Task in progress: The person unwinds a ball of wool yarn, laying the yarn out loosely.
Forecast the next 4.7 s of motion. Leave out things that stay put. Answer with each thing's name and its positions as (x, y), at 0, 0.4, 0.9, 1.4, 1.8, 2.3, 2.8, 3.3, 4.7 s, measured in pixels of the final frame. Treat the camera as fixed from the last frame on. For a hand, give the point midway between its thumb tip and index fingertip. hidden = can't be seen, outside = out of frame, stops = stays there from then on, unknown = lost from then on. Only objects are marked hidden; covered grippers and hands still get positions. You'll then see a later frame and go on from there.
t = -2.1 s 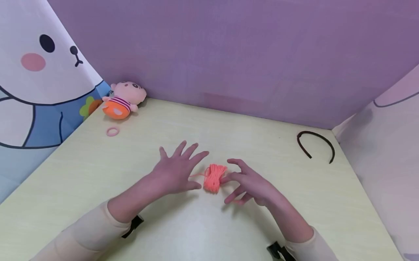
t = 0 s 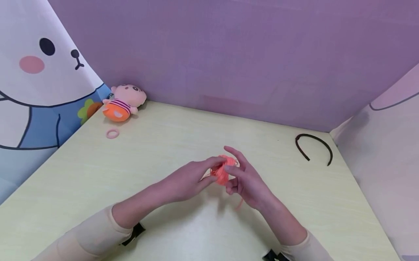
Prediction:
left hand: (221, 171) (215, 164) (213, 170) (208, 173) (203, 154) (199, 147) (188, 140) (208, 160) (207, 167)

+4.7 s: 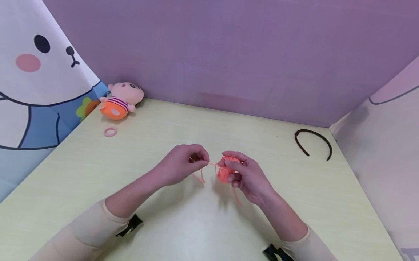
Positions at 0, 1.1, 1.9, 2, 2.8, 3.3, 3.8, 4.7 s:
coral-orange yarn ball: (227, 170) (228, 166) (228, 168) (228, 168) (221, 174) (218, 179) (222, 176) (229, 167)
left hand: (206, 164) (187, 150) (171, 126) (169, 124) (200, 158) (209, 178) (201, 163) (193, 151)
right hand: (222, 158) (229, 154) (227, 155) (228, 155) (219, 163) (217, 163) (220, 159) (230, 154)

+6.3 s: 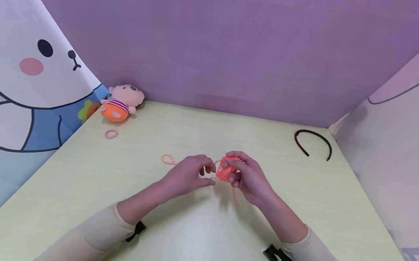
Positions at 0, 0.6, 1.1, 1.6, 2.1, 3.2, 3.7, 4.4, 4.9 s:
left hand: (213, 179) (214, 181) (208, 176) (195, 160) (186, 143) (170, 129) (163, 133) (206, 170) (212, 178)
right hand: (226, 158) (226, 159) (226, 158) (226, 159) (225, 159) (232, 152) (231, 154) (225, 157) (223, 158)

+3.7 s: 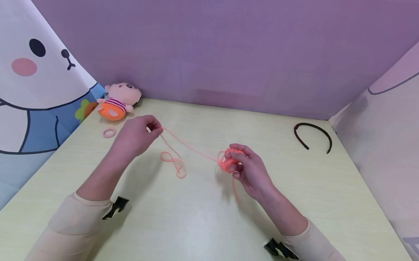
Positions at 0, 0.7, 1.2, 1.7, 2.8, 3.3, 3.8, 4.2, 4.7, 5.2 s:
left hand: (160, 131) (204, 167) (210, 175) (193, 159) (170, 128) (163, 123) (162, 126) (186, 155) (212, 172) (215, 169)
right hand: (230, 150) (224, 153) (222, 154) (224, 154) (223, 155) (228, 151) (232, 149) (227, 152) (222, 155) (227, 152)

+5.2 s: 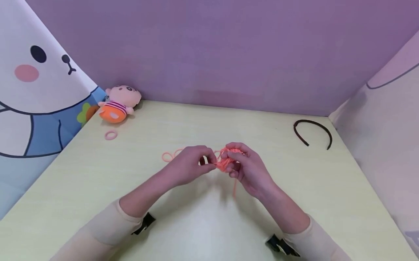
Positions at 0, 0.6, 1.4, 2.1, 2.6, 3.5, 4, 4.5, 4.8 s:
left hand: (214, 168) (195, 154) (177, 127) (162, 115) (182, 145) (214, 168) (204, 158) (188, 140) (182, 129)

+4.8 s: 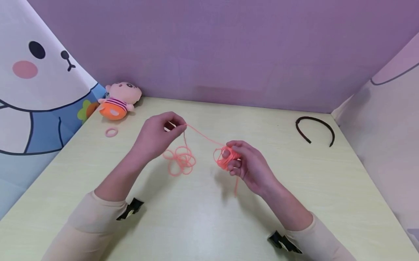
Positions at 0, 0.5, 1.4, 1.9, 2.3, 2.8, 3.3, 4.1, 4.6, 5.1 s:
left hand: (183, 127) (176, 118) (191, 138) (213, 157) (213, 161) (204, 151) (190, 139) (168, 115) (154, 105) (162, 112)
right hand: (229, 147) (231, 142) (229, 145) (222, 148) (220, 150) (229, 144) stops

